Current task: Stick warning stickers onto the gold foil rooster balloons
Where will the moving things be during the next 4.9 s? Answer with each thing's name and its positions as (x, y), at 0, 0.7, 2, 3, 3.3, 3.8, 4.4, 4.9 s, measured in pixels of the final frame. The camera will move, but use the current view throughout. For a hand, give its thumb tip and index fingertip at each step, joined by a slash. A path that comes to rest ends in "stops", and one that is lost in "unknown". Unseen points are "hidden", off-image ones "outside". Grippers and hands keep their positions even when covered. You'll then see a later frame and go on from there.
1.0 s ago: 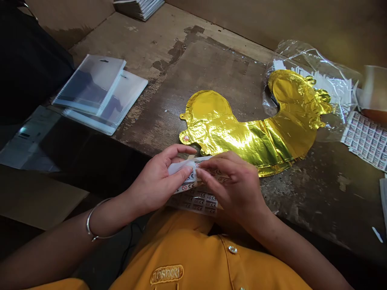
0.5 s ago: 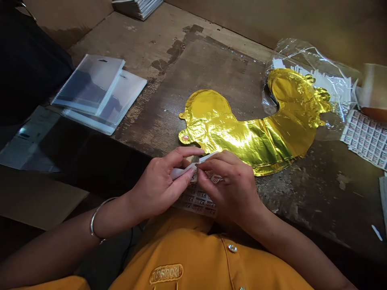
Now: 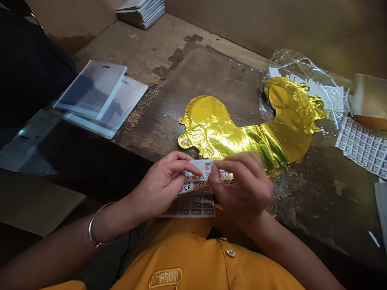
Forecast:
sheet of warning stickers: (193, 187) (192, 193) (192, 176) (190, 176) (190, 176) (191, 176) (189, 170) (199, 179)
gold foil rooster balloon: (256, 145) (256, 145) (254, 138) (248, 140) (249, 141) (251, 142) (258, 143) (263, 145)
small warning sticker: (211, 168) (197, 168) (195, 133) (191, 138) (190, 140) hidden hidden hidden
left hand: (185, 174)/(201, 177) (197, 181)/(202, 185) (182, 162)/(186, 164) (183, 160)/(186, 163) (183, 161)/(186, 163) (184, 160)/(188, 161) (188, 149)/(183, 151) (188, 158)/(187, 162)
right hand: (215, 166)/(213, 170) (208, 171)/(201, 168) (195, 134)/(200, 140) (192, 136)/(196, 142) (194, 138)/(196, 143) (194, 138)/(203, 134) (203, 137)/(207, 134) (204, 138)/(203, 146)

